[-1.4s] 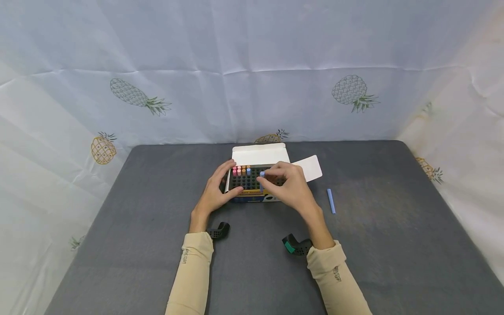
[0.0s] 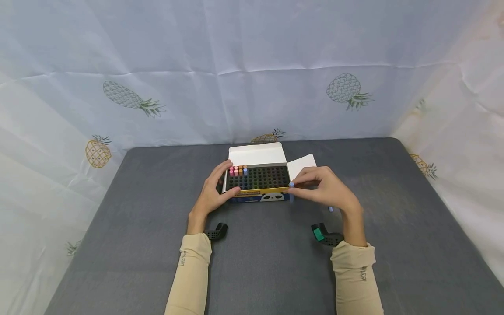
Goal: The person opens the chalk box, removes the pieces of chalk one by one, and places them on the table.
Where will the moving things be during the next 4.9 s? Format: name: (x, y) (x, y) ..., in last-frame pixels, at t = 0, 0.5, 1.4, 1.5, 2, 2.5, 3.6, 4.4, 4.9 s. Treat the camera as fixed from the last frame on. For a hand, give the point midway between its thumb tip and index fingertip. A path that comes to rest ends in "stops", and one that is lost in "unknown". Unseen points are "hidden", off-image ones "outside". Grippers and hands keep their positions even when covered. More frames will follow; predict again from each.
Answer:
blue chalk stick: (291, 192) (314, 193) (339, 196) stops
right hand: (292, 192) (317, 192) (341, 193) (340, 193) (337, 190) (336, 190) (337, 191) (343, 170) (336, 153)

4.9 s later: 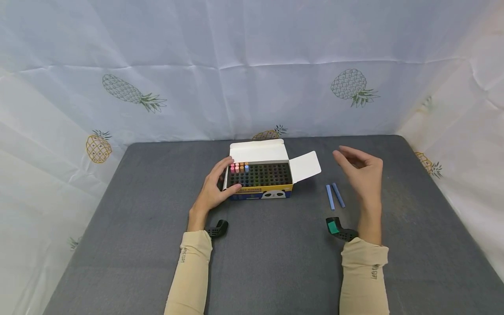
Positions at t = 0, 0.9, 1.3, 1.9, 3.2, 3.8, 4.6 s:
right hand: (340, 152) (294, 153) (282, 157) (267, 162) (245, 169) (245, 169) (243, 163)

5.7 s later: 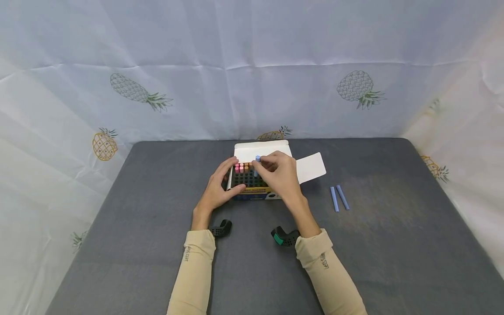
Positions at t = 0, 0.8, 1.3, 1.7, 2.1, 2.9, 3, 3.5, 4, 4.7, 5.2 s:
blue chalk stick: (257, 166) (269, 174) (288, 171) (304, 169) (319, 169) (342, 168) (344, 168) (359, 172) (362, 186) (353, 195) (352, 196)
right hand: (255, 162) (267, 171) (287, 167) (305, 166) (321, 164) (347, 163) (349, 163) (365, 168) (364, 182) (354, 189) (352, 189)

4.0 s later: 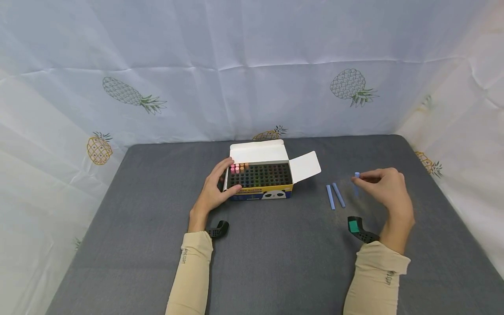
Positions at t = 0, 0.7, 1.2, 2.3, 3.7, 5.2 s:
blue chalk stick: (356, 184) (348, 192) stops
right hand: (359, 180) (349, 187) (348, 187) (349, 184) (336, 155) (301, 153)

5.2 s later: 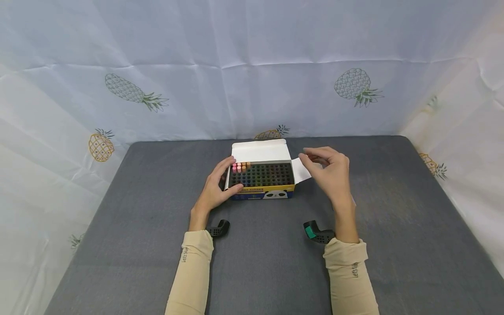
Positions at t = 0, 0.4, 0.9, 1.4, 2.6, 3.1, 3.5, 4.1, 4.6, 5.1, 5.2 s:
brown chalk stick: (248, 164) (248, 164) (248, 164) (248, 164) (247, 163) (246, 162) (248, 161) (260, 169) (281, 168) (296, 167) (300, 167)
right hand: (304, 154) (289, 157) (266, 165) (249, 165) (246, 160) (244, 160) (247, 157) (259, 167) (279, 166) (298, 162) (303, 162)

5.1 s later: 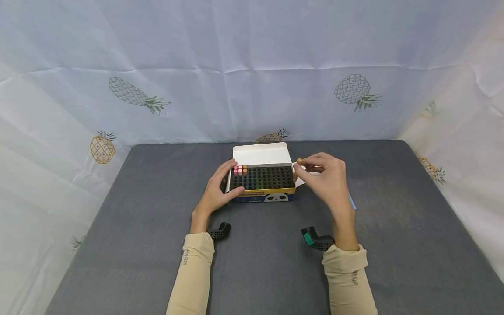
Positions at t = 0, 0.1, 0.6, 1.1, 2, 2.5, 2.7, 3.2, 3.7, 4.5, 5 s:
brown chalk stick: (297, 170) (302, 170) (325, 168) (354, 168) (374, 188) (364, 194) (363, 193) (358, 195) stops
right hand: (299, 166) (304, 165) (328, 163) (360, 164) (381, 182) (368, 189) (366, 189) (360, 189) (360, 190) (365, 180) (362, 161)

